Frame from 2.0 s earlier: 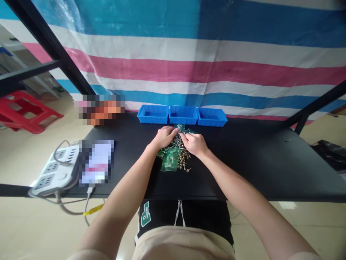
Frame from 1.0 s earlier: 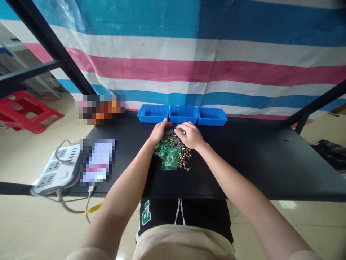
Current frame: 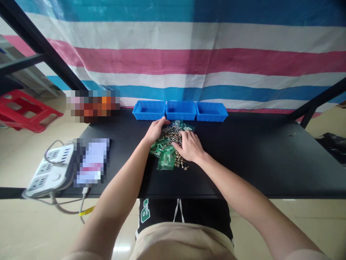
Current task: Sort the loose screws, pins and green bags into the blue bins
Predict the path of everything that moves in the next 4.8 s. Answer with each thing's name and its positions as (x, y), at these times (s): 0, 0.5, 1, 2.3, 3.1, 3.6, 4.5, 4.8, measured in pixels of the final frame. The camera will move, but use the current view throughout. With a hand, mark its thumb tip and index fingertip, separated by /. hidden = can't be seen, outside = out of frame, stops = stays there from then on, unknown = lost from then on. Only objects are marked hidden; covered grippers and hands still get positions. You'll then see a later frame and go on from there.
large green plastic bag: (167, 159) (167, 159) (167, 159) (168, 159) (168, 170) (170, 169) (176, 159) (176, 159)
crumpled green bag: (156, 149) (156, 149) (156, 149) (154, 155) (169, 154) (180, 153) (165, 150) (165, 150)
pile of loose screws and pins: (174, 139) (174, 139) (176, 141) (176, 140) (186, 139) (188, 137) (184, 138) (188, 137)
left hand: (166, 115)/(171, 124) (166, 115)/(171, 124) (168, 119)/(172, 124) (173, 141)/(170, 126) (180, 155)/(180, 133) (173, 183)/(176, 147) (158, 124)/(158, 124) (167, 127)/(166, 125)
right hand: (173, 143)/(179, 135) (172, 143)/(179, 141) (183, 132)/(184, 139) (179, 156)/(179, 128) (182, 148)/(183, 127) (187, 136)/(193, 121) (184, 135)/(188, 124) (191, 127)/(194, 121)

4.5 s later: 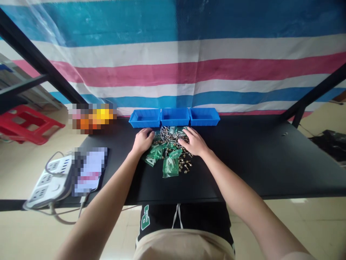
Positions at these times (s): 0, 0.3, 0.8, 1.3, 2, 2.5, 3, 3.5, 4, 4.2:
small green bag of parts: (183, 133) (183, 133) (183, 133) (183, 133) (187, 132) (186, 128) (177, 132) (174, 135) (176, 133) (177, 135)
left hand: (153, 132)/(155, 131) (162, 134)/(162, 132) (170, 133)/(167, 128) (171, 137)/(170, 131) (167, 134)/(167, 133) (169, 134)/(169, 129) (180, 139)/(175, 124) (170, 135)/(174, 133) (169, 137)/(170, 121) (168, 139)/(175, 131)
right hand: (178, 140)/(183, 129) (185, 133)/(188, 127) (182, 138)/(186, 129) (180, 141)/(183, 131) (187, 134)/(188, 126) (190, 125)/(189, 122) (183, 131)/(185, 128) (180, 132)/(179, 132) (181, 130)/(182, 129) (182, 129)/(183, 129)

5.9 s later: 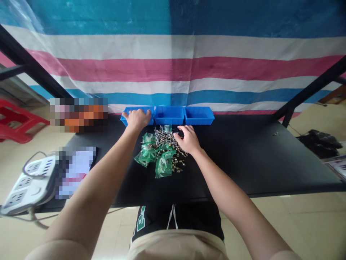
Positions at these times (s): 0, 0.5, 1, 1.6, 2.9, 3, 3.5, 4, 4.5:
left hand: (150, 111)/(145, 118) (161, 132)/(161, 132) (168, 143)/(171, 141) (167, 141)/(170, 143) (171, 134)/(168, 137) (171, 134)/(168, 137) (173, 139)/(170, 137) (172, 134)/(170, 133) (173, 136)/(169, 137)
right hand: (175, 134)/(175, 128) (170, 143)/(171, 136) (171, 144)/(171, 142) (171, 143)/(171, 142) (168, 141)/(168, 144) (168, 140)/(169, 144) (171, 140)/(171, 142) (171, 139)/(169, 137) (172, 137)/(170, 137)

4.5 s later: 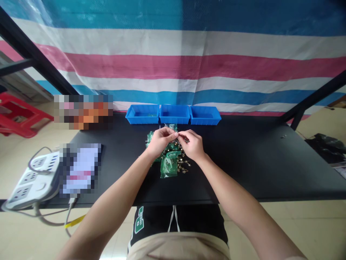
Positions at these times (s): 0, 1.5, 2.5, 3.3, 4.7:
small metal screw: (178, 134) (180, 118) hidden hidden hidden
left hand: (180, 135)/(175, 136) (160, 124)/(160, 122) (164, 130)/(166, 128) (170, 137)/(172, 138) (169, 138)/(170, 139)
right hand: (178, 136)/(176, 136) (181, 131)/(181, 116) (180, 129)/(180, 122) (176, 141)/(176, 137) (176, 142)/(174, 136)

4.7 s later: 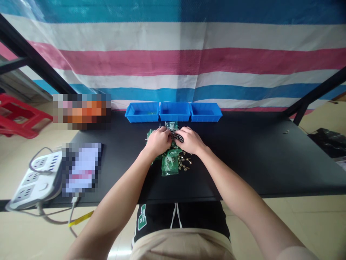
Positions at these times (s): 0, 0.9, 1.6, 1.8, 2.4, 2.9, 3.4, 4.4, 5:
long silver screw: hidden hidden hidden hidden (176, 130) (177, 130) (178, 131) (207, 111) hidden
left hand: (169, 136)/(170, 137) (169, 139)/(173, 136) (169, 138)/(174, 135) (172, 137)/(176, 131) (177, 134)/(177, 131) (172, 129)/(172, 130) (171, 127)/(164, 138) (171, 128)/(168, 133) (169, 132)/(166, 131)
right hand: (176, 140)/(174, 134) (179, 139)/(181, 138) (179, 136)/(178, 138) (178, 134)/(176, 135) (177, 131)/(175, 131) (179, 128)/(179, 130) (180, 130)/(181, 135) (204, 114)/(204, 116) (200, 117)/(200, 115)

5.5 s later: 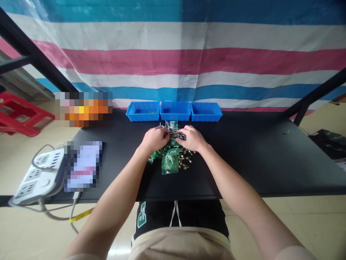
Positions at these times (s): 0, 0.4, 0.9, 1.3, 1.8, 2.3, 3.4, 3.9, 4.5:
long silver screw: hidden hidden hidden (179, 129) (176, 128) (176, 132) (199, 113) (200, 114) hidden
left hand: (169, 135)/(167, 137) (166, 136)/(167, 136) (170, 134)/(170, 132) (177, 135)/(181, 130) (174, 129)/(175, 127) (174, 127)/(168, 138) (172, 126)/(170, 131) stops
right hand: (177, 138)/(177, 133) (178, 138)/(177, 137) (179, 133)/(178, 134) (176, 132)/(177, 126) (177, 131)/(177, 130) (176, 134)/(178, 140) (198, 116)/(197, 119) stops

